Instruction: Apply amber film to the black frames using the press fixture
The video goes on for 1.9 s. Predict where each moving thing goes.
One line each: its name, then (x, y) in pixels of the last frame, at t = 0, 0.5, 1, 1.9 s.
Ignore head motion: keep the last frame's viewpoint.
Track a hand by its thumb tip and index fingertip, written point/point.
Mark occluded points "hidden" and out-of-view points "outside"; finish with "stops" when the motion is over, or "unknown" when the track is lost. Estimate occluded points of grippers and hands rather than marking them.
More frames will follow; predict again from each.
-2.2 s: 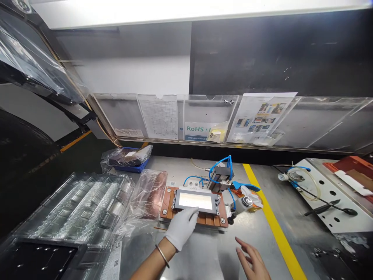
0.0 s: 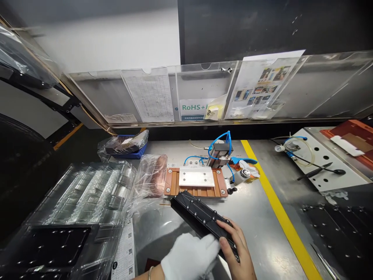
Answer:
black rectangular frame: (204, 220) (203, 222) (207, 227) (196, 227)
left hand: (212, 254)/(215, 247) (200, 235)/(210, 226) (174, 216)/(188, 211) (192, 231)/(196, 230)
right hand: (223, 236)/(218, 223) (222, 237)/(217, 226) (225, 237)/(219, 228) (215, 231)/(210, 227)

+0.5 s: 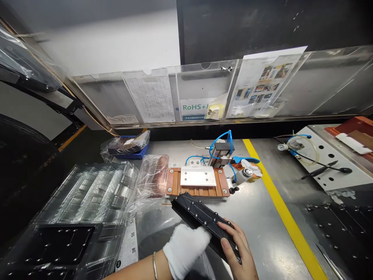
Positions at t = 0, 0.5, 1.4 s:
black rectangular frame: (205, 222) (209, 226) (198, 226)
left hand: (202, 234)/(212, 225) (176, 215)/(190, 210) (194, 230)/(198, 229)
right hand: (224, 236)/(219, 225) (227, 236)/(221, 227) (217, 230)/(212, 226)

